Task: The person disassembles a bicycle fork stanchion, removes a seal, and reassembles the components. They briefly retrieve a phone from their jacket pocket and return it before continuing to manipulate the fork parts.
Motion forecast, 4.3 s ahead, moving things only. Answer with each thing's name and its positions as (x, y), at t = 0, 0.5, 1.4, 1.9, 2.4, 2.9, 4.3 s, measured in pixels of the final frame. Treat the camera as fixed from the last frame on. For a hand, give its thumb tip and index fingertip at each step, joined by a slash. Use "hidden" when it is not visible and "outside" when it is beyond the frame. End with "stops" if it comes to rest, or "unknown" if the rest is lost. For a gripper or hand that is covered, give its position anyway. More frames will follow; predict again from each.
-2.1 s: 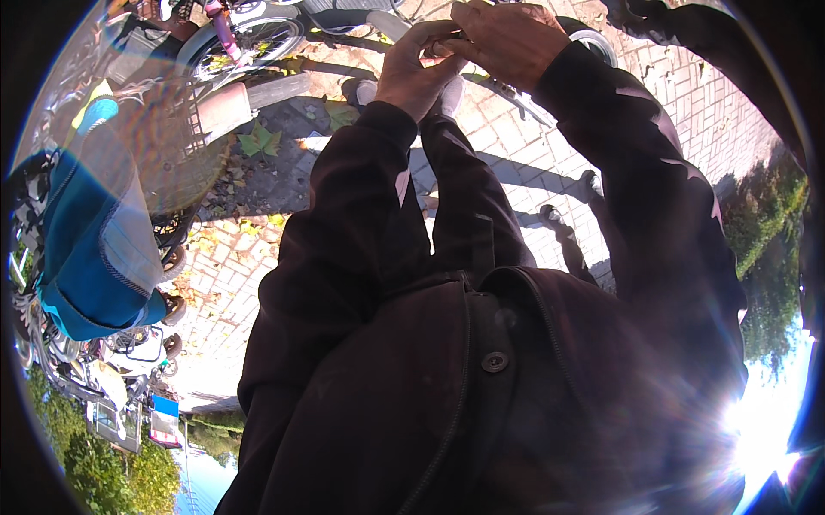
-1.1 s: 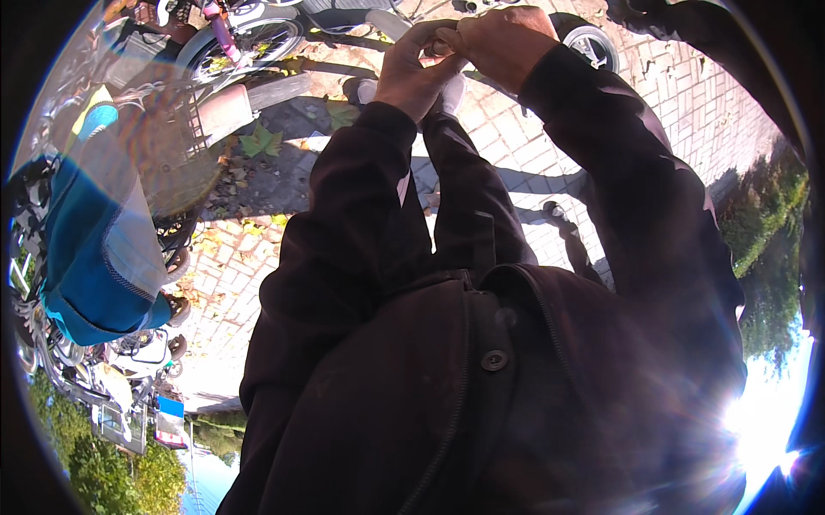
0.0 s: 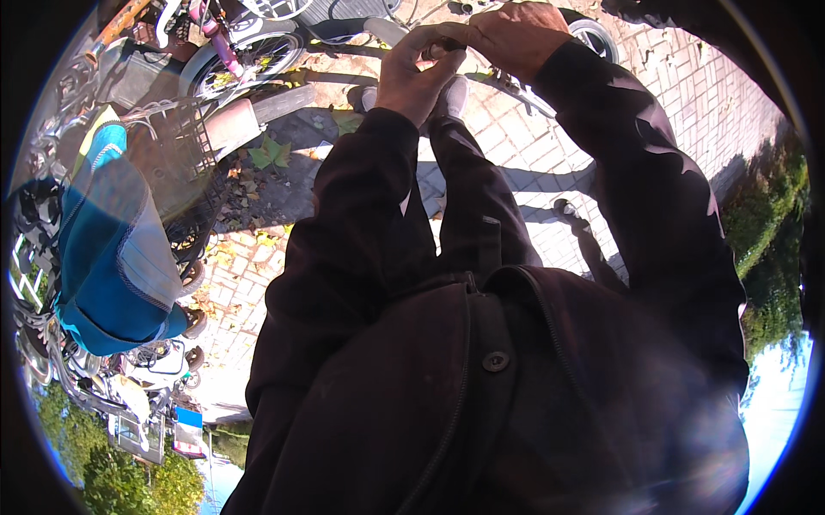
Y-shaped metal socket wrench: hidden (510, 68) (510, 68) (505, 61) (542, 59) (699, 35) outside
left hand: (465, 59)/(458, 34) (451, 48)/(453, 34) (422, 55)/(406, 22) (416, 63)/(403, 31) (426, 57)/(417, 44) (435, 45)/(429, 27) (467, 53)/(455, 37)
right hand: (464, 40)/(472, 32) (521, 110)/(528, 119) (486, 73)/(498, 74) (489, 73)/(492, 75) (539, 68)/(536, 77) (705, 23)/(694, 19) outside

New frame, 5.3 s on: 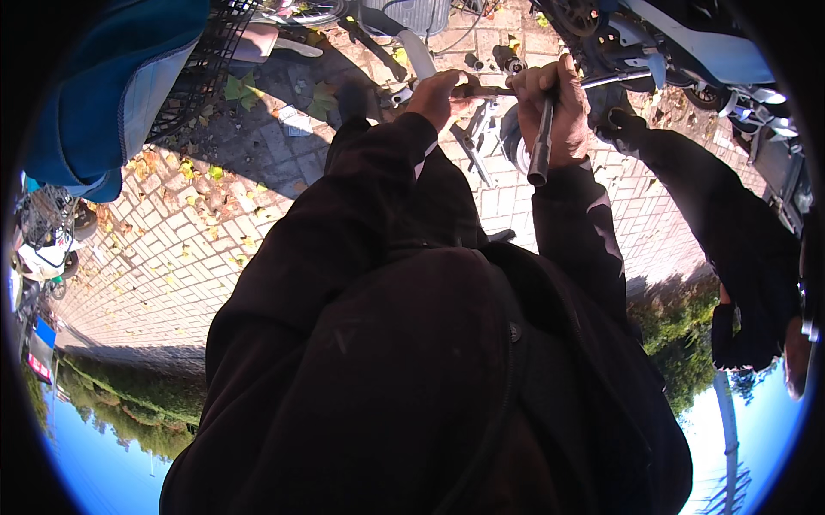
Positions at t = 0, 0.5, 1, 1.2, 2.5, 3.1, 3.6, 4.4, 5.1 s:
Y-shaped metal socket wrench: (552, 89) (588, 96) (570, 119) (560, 115) (556, 93) (556, 98) (559, 138) (589, 141) (576, 127)
right hand: (573, 61)/(546, 86) (592, 94)/(577, 75) (550, 119)/(552, 110) (537, 114)/(541, 106) (548, 83)/(531, 60) (550, 83)/(528, 82) (547, 119)/(553, 132) (580, 124)/(572, 145) (565, 116)/(559, 124)

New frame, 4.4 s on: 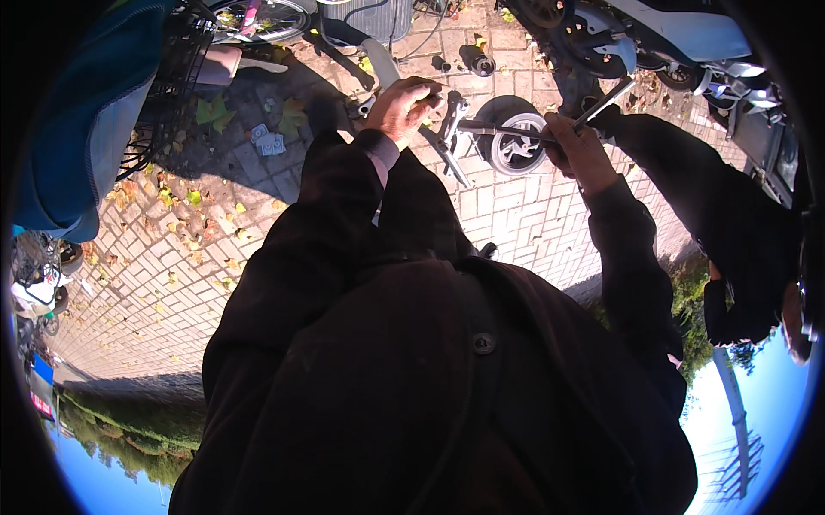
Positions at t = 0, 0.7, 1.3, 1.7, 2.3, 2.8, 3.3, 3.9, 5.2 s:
Y-shaped metal socket wrench: (561, 135) (545, 122) (536, 111) (529, 107) (514, 111) (504, 101) (493, 112) (490, 105) (489, 102)
left hand: (435, 99)/(442, 87) (444, 102)/(446, 89) (448, 105)/(442, 89) (448, 105)/(443, 92) (494, 128)/(494, 96) (505, 102)/(482, 106) (513, 115)/(497, 109) (504, 109)/(496, 104) (500, 115)/(493, 104)
right hand: (549, 118)/(543, 140) (533, 112)/(528, 121) (512, 115)/(519, 113) (499, 114)/(503, 102) (489, 110)/(489, 118) (535, 181)/(515, 147) (539, 91)/(502, 64) (532, 81)/(522, 65) (526, 93)/(508, 75)

